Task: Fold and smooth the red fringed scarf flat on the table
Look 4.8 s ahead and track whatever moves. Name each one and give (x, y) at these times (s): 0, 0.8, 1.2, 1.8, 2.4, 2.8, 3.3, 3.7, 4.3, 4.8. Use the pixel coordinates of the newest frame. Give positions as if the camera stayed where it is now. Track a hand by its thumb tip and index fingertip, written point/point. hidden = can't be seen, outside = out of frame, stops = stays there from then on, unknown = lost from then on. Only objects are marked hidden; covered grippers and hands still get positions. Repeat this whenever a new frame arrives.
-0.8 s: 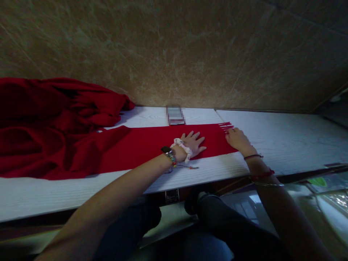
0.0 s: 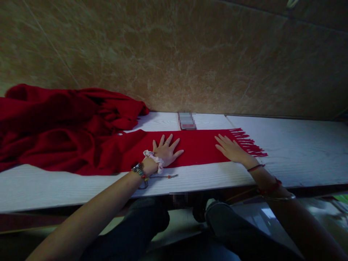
left hand: (183, 150)/(179, 140) (185, 144)/(180, 135) (178, 140)/(174, 133) (178, 140)/(175, 133) unknown
right hand: (217, 146)/(215, 137) (227, 142)/(228, 134) (200, 140)/(203, 130) (213, 137)/(216, 129) (226, 138)/(230, 131) (196, 150)/(196, 139) (211, 144)/(213, 134) (216, 143)/(217, 136) (209, 146)/(209, 137) (194, 145)/(193, 134)

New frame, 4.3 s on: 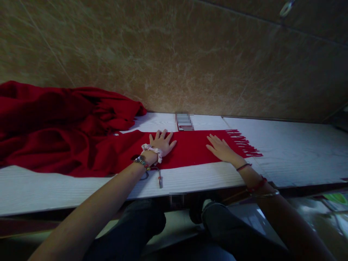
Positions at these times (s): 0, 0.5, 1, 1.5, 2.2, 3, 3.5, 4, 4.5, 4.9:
red fringed scarf: (152, 149) (152, 150) (152, 150) (152, 150) (152, 150) (153, 153) (153, 153) (153, 153) (150, 154) (145, 155)
left hand: (175, 140)/(172, 133) (179, 146)/(176, 136) (179, 145)/(176, 137) (173, 146)/(167, 137) (170, 145)/(165, 137) (152, 146)/(153, 137) (162, 154)/(164, 143) (162, 151)/(163, 140) (133, 148)/(138, 137) (116, 172)/(126, 156)
right hand: (206, 147)/(206, 138) (191, 146)/(190, 135) (213, 145)/(213, 137) (203, 154)/(202, 143) (204, 152)/(204, 141) (210, 150)/(209, 141) (178, 156)/(176, 143) (196, 145)/(195, 135) (203, 148)/(201, 138) (159, 165)/(154, 153)

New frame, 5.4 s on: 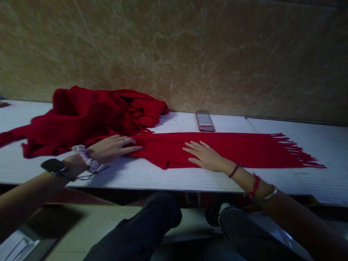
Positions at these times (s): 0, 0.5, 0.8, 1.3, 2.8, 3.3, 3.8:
red fringed scarf: (171, 151) (174, 150) (181, 150) (184, 151) (184, 151) (188, 152) (194, 153)
left hand: (123, 149)/(139, 148) (172, 140)/(181, 139) (200, 149)/(205, 142) (185, 149)/(192, 143) (223, 132)/(223, 129) (231, 130)/(228, 129) (226, 124)/(228, 122)
right hand: (189, 161)/(182, 150) (215, 152)/(210, 141) (228, 157)/(224, 145) (247, 161)/(240, 150) (248, 166)/(242, 166) (244, 166)/(238, 164) (249, 162)/(240, 157)

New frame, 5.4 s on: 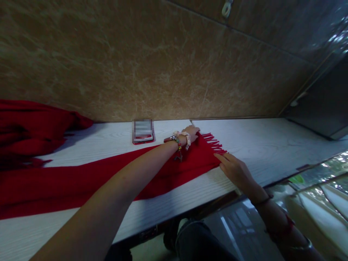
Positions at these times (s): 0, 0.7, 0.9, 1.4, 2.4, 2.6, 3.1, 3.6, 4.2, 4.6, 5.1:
red fringed scarf: (128, 170) (124, 165) (123, 166) (123, 168) (128, 167) (127, 166) (126, 166) (117, 169) (117, 171) (119, 169) (119, 168)
left hand: (201, 134)/(200, 129) (178, 162)/(184, 164) (177, 174)/(189, 170) (175, 187)/(191, 181) (192, 165)/(186, 148) (191, 167)/(185, 148) (190, 167)/(185, 149) (164, 175)/(164, 157) (145, 198)/(153, 158) (114, 184)/(140, 168) (112, 194)/(133, 178)
right hand: (222, 161)/(214, 154) (223, 161)/(216, 156) (223, 162)/(215, 157) (226, 169)/(216, 165) (195, 150)/(195, 140) (194, 148)/(196, 140) (193, 147)/(193, 139) (182, 156)/(181, 146) unknown

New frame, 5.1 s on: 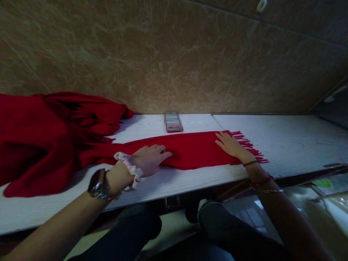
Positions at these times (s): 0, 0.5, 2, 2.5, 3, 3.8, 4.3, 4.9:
left hand: (160, 165)/(172, 156) (174, 163)/(186, 162) (184, 165)/(200, 166) (182, 167)/(196, 171) unknown
right hand: (216, 141)/(216, 134) (216, 144)/(211, 136) (235, 161)/(225, 159) (235, 163)/(228, 164) (228, 158)/(222, 159) (225, 154)/(222, 156) stops

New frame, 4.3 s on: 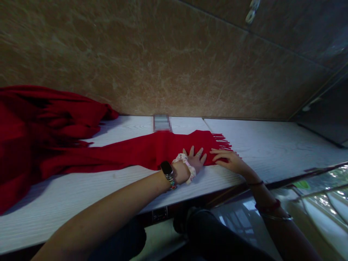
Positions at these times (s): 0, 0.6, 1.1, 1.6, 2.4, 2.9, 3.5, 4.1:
left hand: (200, 162)/(206, 156) (206, 151)/(203, 142) (206, 154)/(196, 139) (205, 155)/(195, 140) (203, 156)/(191, 140) unknown
right hand: (216, 161)/(212, 163) (217, 159)/(213, 161) (200, 141)/(196, 135) (202, 141)/(198, 135) (214, 149)/(210, 142) (218, 146)/(217, 134) (214, 150)/(213, 137) (200, 142)/(197, 133)

